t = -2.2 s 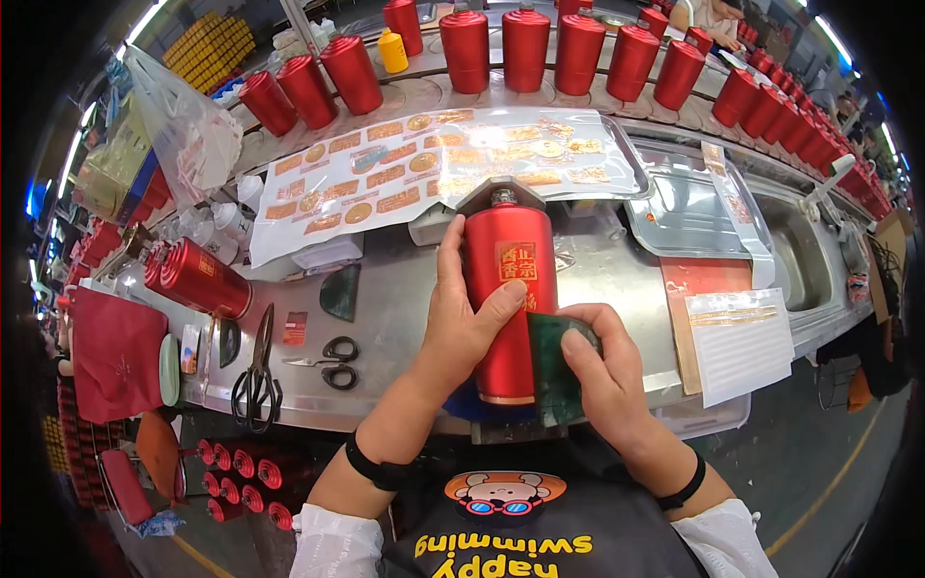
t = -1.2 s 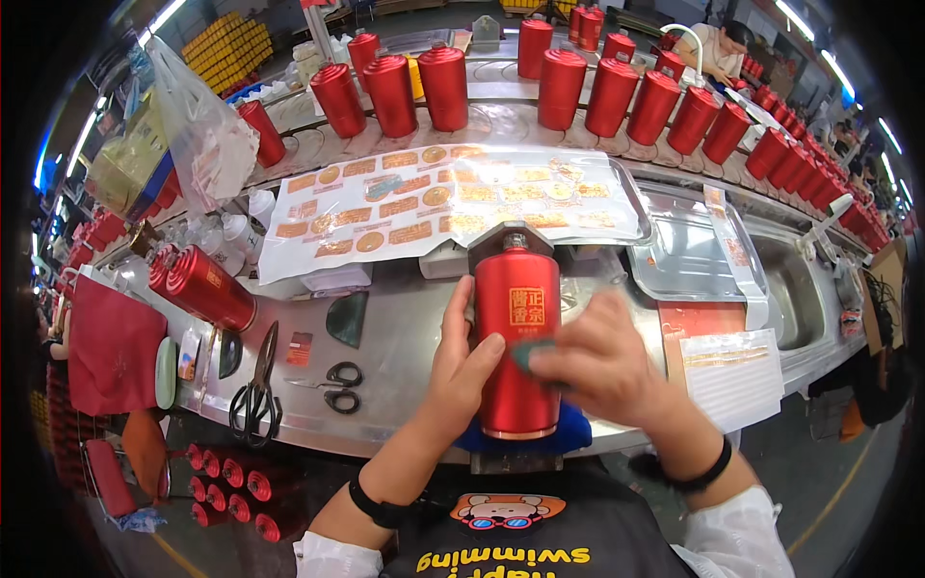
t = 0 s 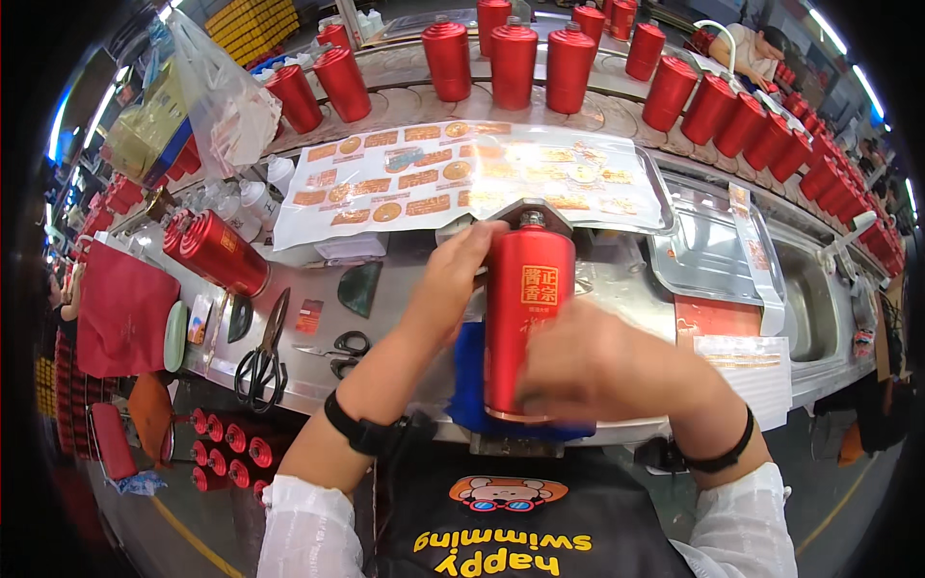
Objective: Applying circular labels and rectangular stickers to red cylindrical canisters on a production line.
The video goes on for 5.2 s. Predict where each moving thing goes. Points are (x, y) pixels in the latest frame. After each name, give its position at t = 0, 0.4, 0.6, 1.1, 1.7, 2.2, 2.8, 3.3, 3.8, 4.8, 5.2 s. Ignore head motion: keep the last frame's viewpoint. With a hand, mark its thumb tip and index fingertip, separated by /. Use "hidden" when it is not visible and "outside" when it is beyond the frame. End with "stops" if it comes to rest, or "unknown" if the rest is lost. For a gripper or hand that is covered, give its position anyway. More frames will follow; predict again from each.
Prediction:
red canister with gold label: (528, 318) (560, 318) (569, 317) (518, 344) (275, 484) (292, 457) (288, 460) (288, 460) (288, 460) hidden hidden
plain red canister: (295, 98) (295, 98) (295, 98) (295, 98) (295, 98) (295, 98) (295, 98) (465, 61) (514, 326) (513, 316) (518, 313)
green plastic scraper: hidden (569, 223) (554, 359) (570, 369) (555, 352) (570, 287) hidden hidden hidden (661, 275) (655, 339)
left hand: (489, 226)/(506, 225) (565, 216)/(578, 226) (553, 217)/(559, 228) (466, 241)/(481, 247) (259, 467)/(249, 462) (297, 454)/(282, 453) (278, 479)/(264, 478) (232, 429)/(206, 416) (463, 334)/(476, 241) (490, 304)/(485, 258) (470, 319)/(478, 273)
right hand: (533, 372)/(531, 362) (555, 225)/(559, 208) (563, 362)/(544, 343) (555, 401)/(554, 379) (571, 352)/(573, 315) (573, 263)/(565, 230) (513, 26)/(499, 10) (533, 30)/(549, 28) (602, 155)/(588, 163) (669, 326)/(667, 293) (620, 401)/(637, 374)

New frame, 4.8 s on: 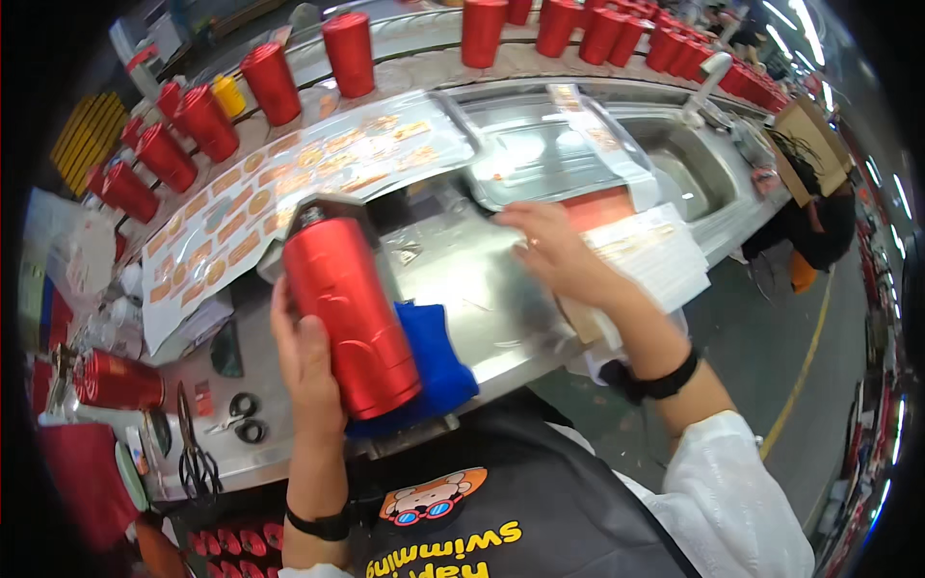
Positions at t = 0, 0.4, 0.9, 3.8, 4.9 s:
plain red canister: (350, 314) (351, 314) (353, 316) (383, 325) (383, 325)
green plastic scraper: (484, 202) (508, 267) stops
stack of gold character decal sheets: hidden hidden hidden (708, 337) (525, 256)
left hand: (302, 316)/(294, 274) (293, 339)/(294, 291) (304, 339)/(298, 290) (795, 449)/(787, 445) (463, 288)/(432, 257)
right hand: (518, 248)/(499, 216) (503, 343)/(503, 310) (506, 327)/(506, 309) (738, 381)/(735, 374) (531, 288)/(528, 285)

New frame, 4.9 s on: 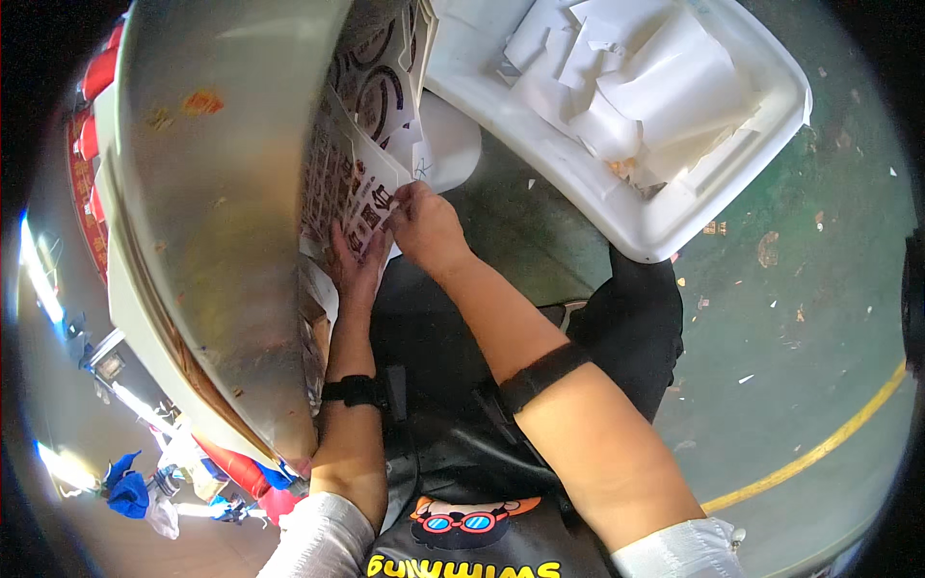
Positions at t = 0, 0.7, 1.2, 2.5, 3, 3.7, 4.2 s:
stack of gold character decal sheets: (351, 185) (354, 173) (346, 186) (407, 246) (604, 395) (605, 566) (578, 505)
left hand: (372, 235)/(337, 221) (346, 213)/(336, 205) (315, 251)/(332, 243) (405, 336)/(395, 294) (479, 360)/(501, 310) (493, 489)/(513, 477) (487, 463)/(490, 428)
right hand: (394, 212)/(402, 196) (347, 259)/(335, 226) (388, 201)/(394, 185) (425, 228)/(435, 209) (715, 427)/(717, 355) (668, 535)/(702, 505) (650, 490)/(688, 463)

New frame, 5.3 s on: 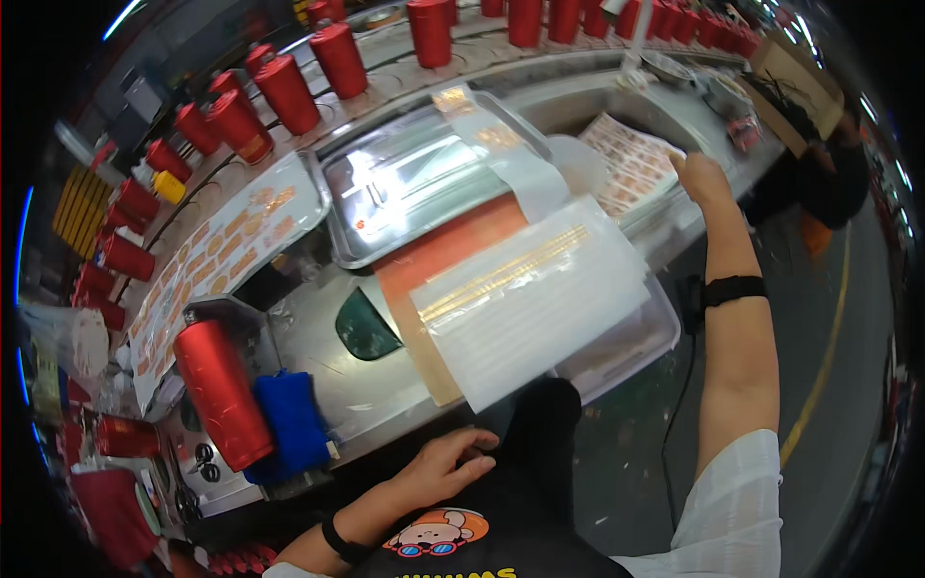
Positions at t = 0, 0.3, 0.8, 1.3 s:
stack of gold character decal sheets: (626, 163) (652, 208) hidden hidden
left hand: (491, 461)/(494, 440) (483, 417)/(483, 417) (339, 397)/(334, 398) (274, 466)/(272, 469)
right hand: (671, 157)/(688, 168) (698, 305)/(686, 304) (498, 411)/(494, 405) (478, 395)/(480, 395)

